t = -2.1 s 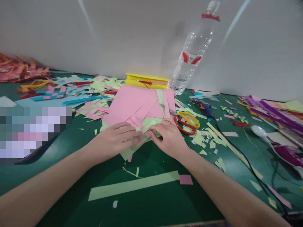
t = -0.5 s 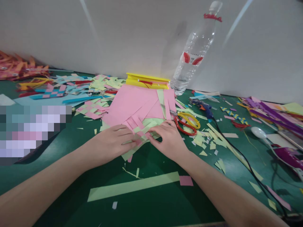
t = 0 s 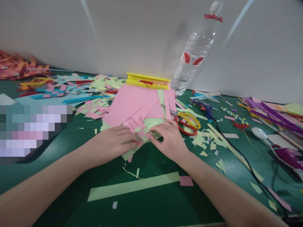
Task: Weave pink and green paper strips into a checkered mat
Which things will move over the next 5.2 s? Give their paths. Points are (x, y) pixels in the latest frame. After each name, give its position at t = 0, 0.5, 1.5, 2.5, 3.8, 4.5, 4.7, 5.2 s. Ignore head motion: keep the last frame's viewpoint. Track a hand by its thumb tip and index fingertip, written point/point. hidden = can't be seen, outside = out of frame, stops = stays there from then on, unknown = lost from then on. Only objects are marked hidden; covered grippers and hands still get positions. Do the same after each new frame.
left hand: (131, 143)/(139, 146) (133, 147)/(135, 149) (134, 150)/(140, 149) (135, 151)/(142, 148) (134, 151)/(147, 149) (134, 152)/(144, 150) (134, 152)/(143, 150) (136, 146)/(142, 141)
right hand: (149, 134)/(150, 134) (147, 141)/(144, 139) (145, 147)/(144, 139) (143, 146)/(144, 138) (146, 150)/(144, 133) (146, 144)/(147, 130) (145, 144)/(145, 128) (147, 145)/(145, 135)

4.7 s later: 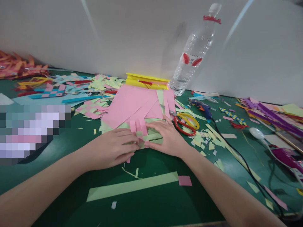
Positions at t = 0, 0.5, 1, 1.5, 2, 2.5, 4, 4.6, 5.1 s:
left hand: (133, 152)/(142, 150) (135, 146)/(142, 141) (135, 151)/(136, 138) (136, 151)/(133, 140) (136, 149)/(131, 142) (137, 150)/(133, 141) (139, 147)/(140, 133) (139, 146)/(141, 136) (139, 142)/(141, 136)
right hand: (144, 145)/(145, 128) (147, 146)/(144, 135) (145, 150)/(146, 136) (145, 146)/(145, 137) (145, 148)/(145, 139) (144, 150)/(146, 142) (144, 151)/(149, 140) (144, 149)/(147, 139) (146, 145)/(150, 142)

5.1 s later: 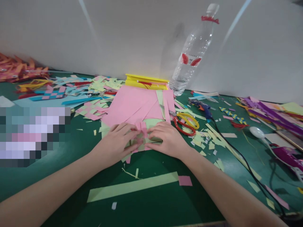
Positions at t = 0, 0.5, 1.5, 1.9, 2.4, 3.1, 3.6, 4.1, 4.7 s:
left hand: (139, 143)/(141, 136) (141, 144)/(141, 138) (140, 152)/(145, 136) (139, 151)/(143, 136) (137, 150)/(141, 135) (137, 145)/(139, 134) (136, 143)/(138, 133) (134, 149)/(131, 134) (133, 151)/(132, 135)
right hand: (145, 146)/(150, 143) (145, 146)/(150, 142) (155, 128)/(157, 135) (156, 127)/(157, 136) (155, 129)/(156, 137) (161, 124)/(157, 133) (146, 143)/(147, 133) (143, 152)/(142, 135) (142, 153)/(141, 136)

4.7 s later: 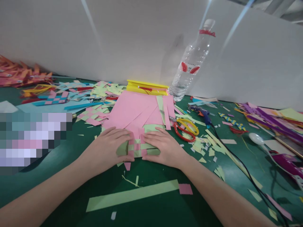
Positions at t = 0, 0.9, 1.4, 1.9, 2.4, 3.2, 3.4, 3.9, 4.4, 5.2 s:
blue hot glue gun: (202, 112) (202, 112) (202, 112) (202, 112) (202, 112) (202, 112) (202, 112) (202, 112) (202, 112) (206, 108)
left hand: (133, 158)/(133, 140) (134, 151)/(134, 139) (131, 163)/(129, 147) (132, 158)/(128, 151) (133, 161)/(130, 149) (135, 155)/(132, 150) (135, 155)/(132, 151) (132, 146)/(132, 148) (134, 149)/(132, 151) (145, 153)/(148, 147)
right hand: (142, 160)/(142, 142) (141, 159)/(140, 142) (140, 164)/(134, 149) (140, 160)/(137, 152) (141, 163)/(138, 145) (143, 157)/(144, 145) (142, 158)/(143, 145) (175, 119)/(170, 119) (199, 114)/(211, 116) (202, 111)/(212, 112)

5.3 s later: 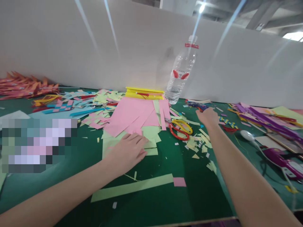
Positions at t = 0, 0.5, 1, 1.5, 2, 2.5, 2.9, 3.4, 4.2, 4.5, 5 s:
blue hot glue gun: (197, 107) (195, 106) (196, 109) (194, 107) (172, 114) (157, 124) stops
left hand: (145, 151)/(147, 145) (153, 148)/(155, 141) (153, 143)/(155, 140) (147, 141)/(149, 140) (138, 141)/(135, 143) (134, 142)/(133, 145) stops
right hand: (197, 111)/(207, 111) (193, 114)/(201, 109) (194, 117)/(202, 111) (192, 117)/(200, 110) (176, 125)/(180, 115) (168, 135)/(168, 124) (168, 136)/(166, 125) (169, 135)/(167, 125) stops

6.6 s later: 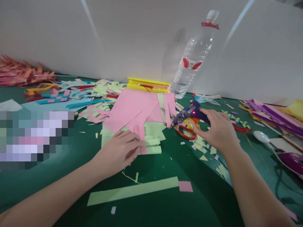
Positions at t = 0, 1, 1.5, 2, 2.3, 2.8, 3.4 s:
blue hot glue gun: (190, 112) (200, 108) (202, 111) (202, 108) (198, 106) stops
right hand: (193, 124)/(198, 110) (197, 119)/(208, 111) (198, 118)/(207, 115) (205, 115)/(207, 111) (201, 111)/(202, 108) (182, 127)/(184, 123) (187, 123)/(187, 120)

